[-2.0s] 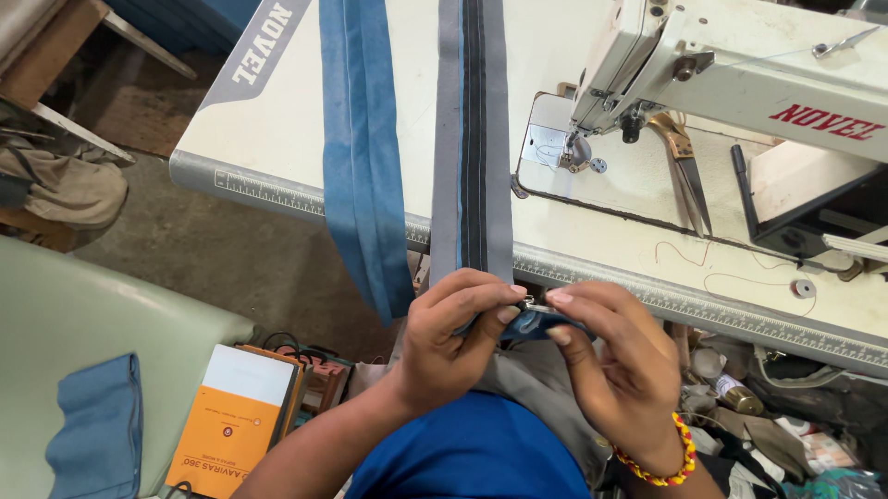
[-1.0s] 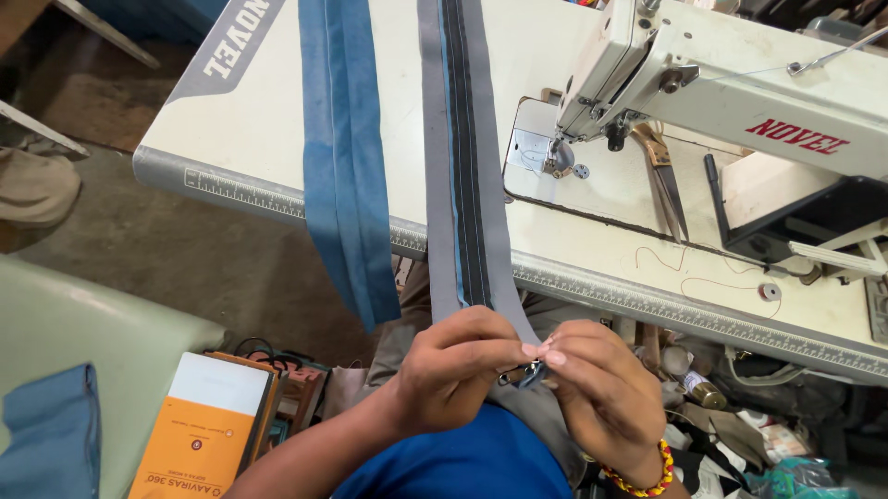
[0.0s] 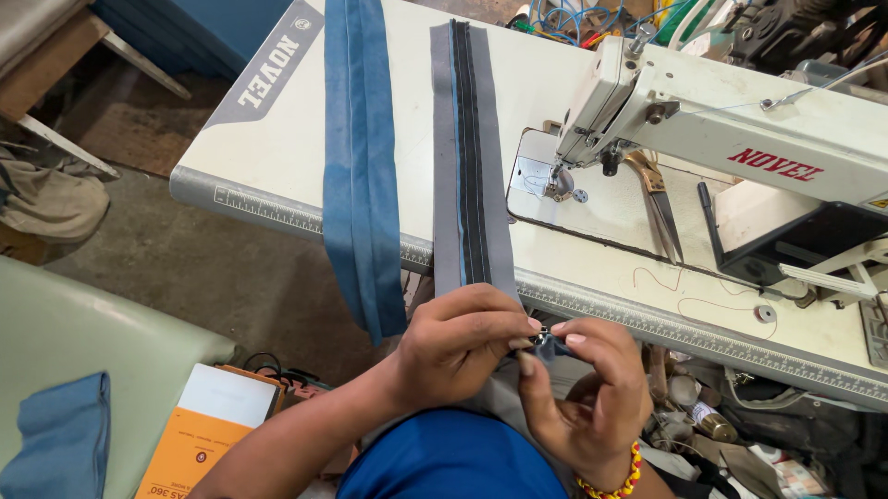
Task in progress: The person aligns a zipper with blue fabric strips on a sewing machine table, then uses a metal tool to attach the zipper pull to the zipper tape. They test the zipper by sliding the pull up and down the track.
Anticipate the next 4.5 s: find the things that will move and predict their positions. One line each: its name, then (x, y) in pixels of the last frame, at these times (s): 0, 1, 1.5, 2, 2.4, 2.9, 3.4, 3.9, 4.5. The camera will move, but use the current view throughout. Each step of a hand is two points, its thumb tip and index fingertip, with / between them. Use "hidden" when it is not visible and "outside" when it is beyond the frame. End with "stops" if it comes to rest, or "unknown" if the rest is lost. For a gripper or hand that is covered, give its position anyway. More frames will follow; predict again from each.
blue fabric zipper strip with grey backing: (472, 229) (471, 229) (469, 255) (469, 257) (471, 225) (465, 210) (461, 203) (466, 240) (470, 236)
metal zipper slider: (541, 337) (530, 388) (517, 421) (520, 415) (553, 343) (560, 322) (556, 301) (546, 355) (545, 373)
left hand: (517, 334)/(531, 322) (507, 378)/(517, 378) (499, 413)/(506, 406) (499, 420)/(507, 410) (522, 341)/(543, 337) (530, 303)/(560, 305) (546, 279)/(572, 275) (529, 381)/(523, 361) (526, 366)/(534, 361)
right hand: (525, 351)/(577, 335) (543, 383)/(564, 384) (525, 428)/(551, 428) (528, 414)/(536, 416) (570, 336)/(566, 331) (590, 299)/(594, 289) (591, 262)/(594, 268) (526, 370)/(575, 339) (557, 367)/(560, 354)

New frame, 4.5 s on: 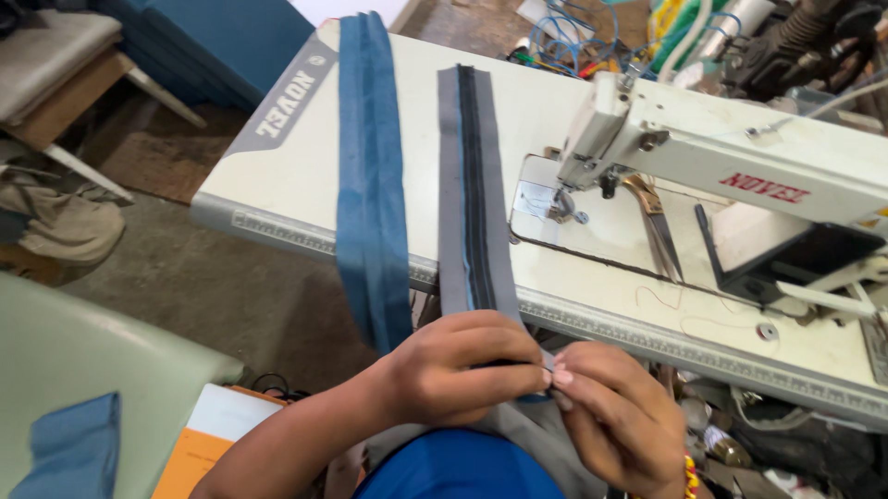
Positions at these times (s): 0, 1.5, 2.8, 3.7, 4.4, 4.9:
blue fabric zipper strip with grey backing: (477, 256) (467, 249) (475, 274) (475, 241) (476, 259) (488, 353)
metal zipper slider: (551, 387) (539, 314) (532, 398) (502, 305) (526, 317) hidden
left hand: (533, 379)/(540, 374) (528, 316)/(528, 303) (504, 388)/(520, 397) (506, 288)/(504, 281) (507, 329)/(547, 291) (531, 282)/(525, 275)
right hand: (562, 381)/(564, 369) (545, 336)/(555, 304) (546, 400)/(545, 390) (547, 319)/(562, 268) (547, 320)/(544, 311) (508, 330)/(538, 306)

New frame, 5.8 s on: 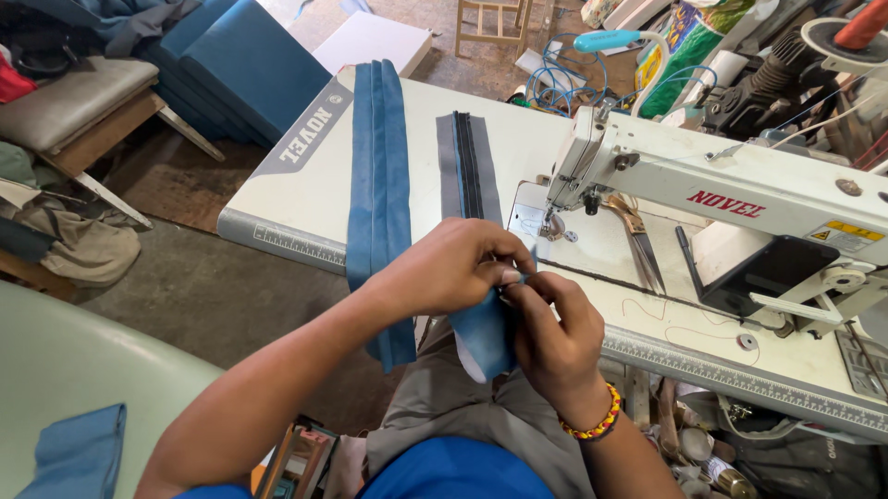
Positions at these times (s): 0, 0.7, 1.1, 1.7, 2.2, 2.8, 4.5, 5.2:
blue fabric zipper strip with grey backing: (484, 333) (480, 320) (475, 323) (475, 322) (477, 301) (497, 305) (359, 217) (475, 239)
left hand: (508, 276)/(524, 266) (507, 241)/(500, 226) (492, 267)/(470, 268) (490, 247)/(486, 246) (502, 215)/(488, 219) (515, 244)/(537, 211) outside (498, 174)/(480, 129)
right hand: (526, 304)/(514, 283) (522, 270)/(508, 248) (503, 291)/(489, 272) (499, 274)/(488, 252) (511, 281)/(503, 266) (525, 277)/(573, 204) (539, 399)/(534, 329) (507, 328)/(499, 312)

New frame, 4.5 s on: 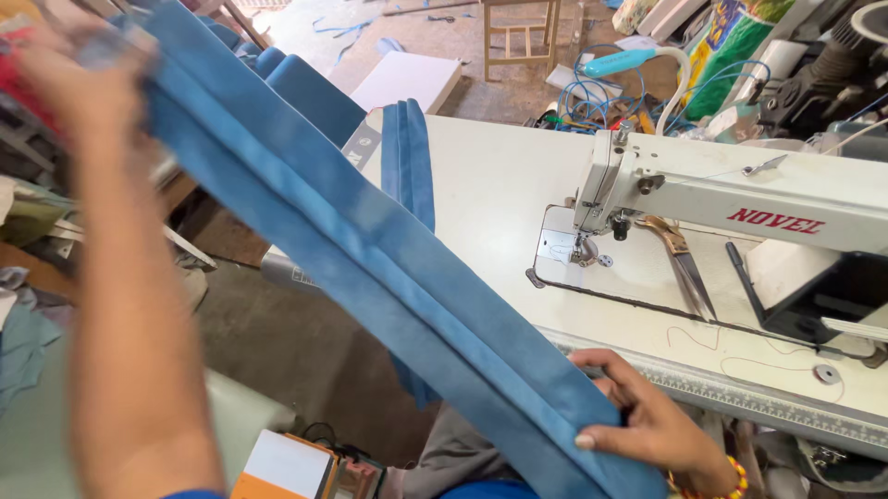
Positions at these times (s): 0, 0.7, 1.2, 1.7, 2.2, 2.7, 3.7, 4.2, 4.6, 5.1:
blue fabric zipper strip with grey backing: (375, 263) (503, 270) (500, 280) (499, 251) (493, 254) (493, 259) (496, 251) (487, 258) (494, 254) (495, 256)
black smartphone: (826, 298) (826, 298) (826, 298) (826, 298) (826, 298) (826, 298) (826, 298) (826, 298) (845, 289) (881, 259)
left hand: (173, 12)/outside (522, 202)/(502, 158) (521, 271)/(509, 236) (493, 409)/(472, 360) (499, 411)/(503, 387) (494, 404)/(494, 398) (500, 389)/(494, 373) (496, 408)/(494, 390) (503, 409)/(499, 395) (510, 406)/(503, 392)
right hand: (576, 442)/(568, 365) (541, 362)/(533, 344) (521, 454)/(513, 427) (540, 395)/(535, 379) (518, 398)/(511, 381) (521, 419)/(530, 383) (516, 426)/(512, 407) (724, 339)/(775, 334) (782, 282)/outside (792, 272)/outside

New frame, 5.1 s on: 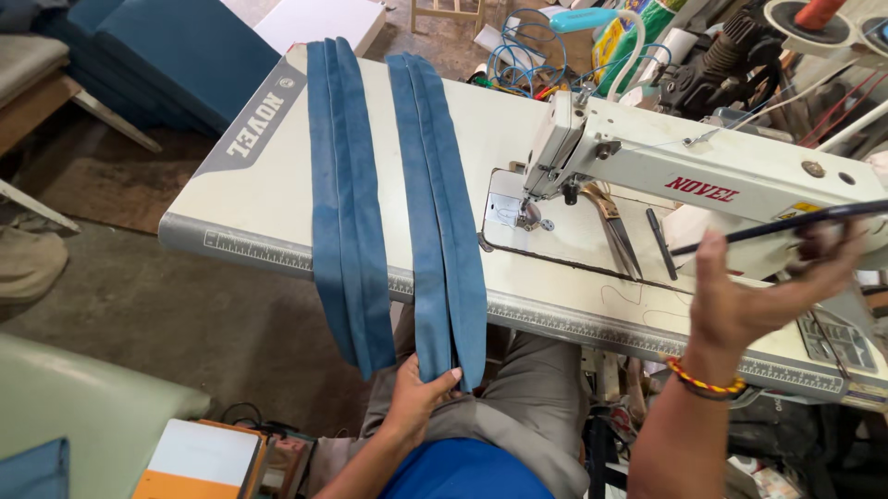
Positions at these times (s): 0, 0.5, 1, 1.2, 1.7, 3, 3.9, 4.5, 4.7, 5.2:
blue fabric zipper strip with grey backing: (441, 219) (442, 222) (435, 210) (434, 212) (434, 209) (456, 230) (447, 215) (447, 192) (445, 184) (448, 184)
black smartphone: (784, 225) (786, 217) (773, 246) (763, 246) (739, 254) (730, 257) stops
left hand: (457, 368)/(449, 355) (453, 371)/(448, 358) (449, 379)/(443, 369) (445, 381)/(439, 372) (445, 382)/(439, 372) (474, 380)/(477, 366) (460, 371)/(469, 356) (496, 298)/(497, 286) (492, 298)/(499, 287) (493, 286)/(493, 284)
right hand: (714, 235)/(840, 226) (709, 246)/(860, 218) (719, 240)/(827, 243) (713, 240)/(821, 243) (691, 253)/(794, 248) (483, 400)/(496, 360) (483, 359)/(480, 343) (516, 304)/(513, 295) (508, 310)/(511, 294) (505, 285)/(503, 288)

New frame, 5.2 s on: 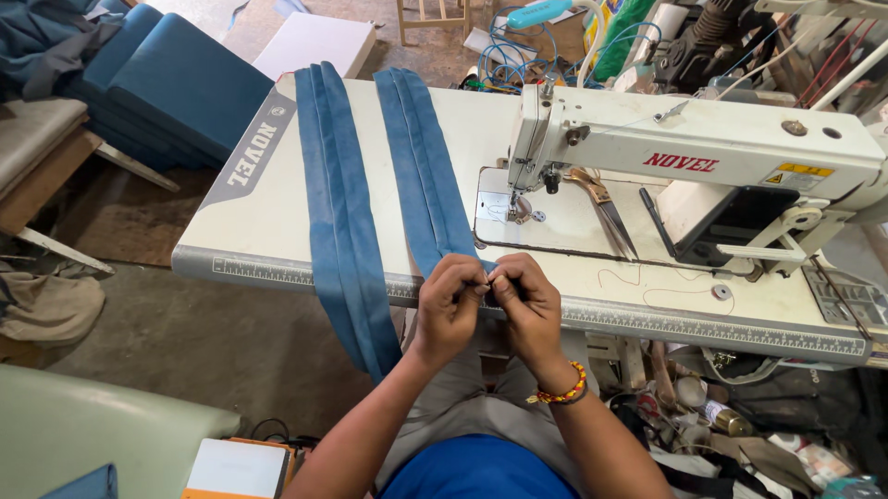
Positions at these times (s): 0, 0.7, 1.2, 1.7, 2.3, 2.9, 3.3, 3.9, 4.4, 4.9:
blue fabric zipper strip with grey backing: (427, 187) (427, 190) (431, 191) (447, 217) (420, 223) (431, 223) (440, 225) (451, 242) (467, 245) (468, 242)
metal zipper slider: hidden hidden hidden hidden hidden hidden (515, 218) (560, 339) (537, 446) (539, 430)
left hand: (482, 281)/(481, 279) (479, 287)/(485, 279) (488, 305)/(492, 288) (446, 357)/(468, 360) (450, 391)/(452, 376) (451, 398)/(450, 373) (463, 383)/(466, 371) (486, 386)/(466, 338) (512, 363)/(510, 352) (523, 361)/(521, 351)
right hand: (495, 279)/(493, 282) (499, 272)/(497, 276) (512, 293)/(511, 288) (504, 396)/(503, 381) (593, 419)/(604, 412) (591, 303)/(592, 291) (512, 225)/(516, 216) (567, 339)/(569, 330) (531, 448)/(519, 442) (528, 442)/(525, 425)

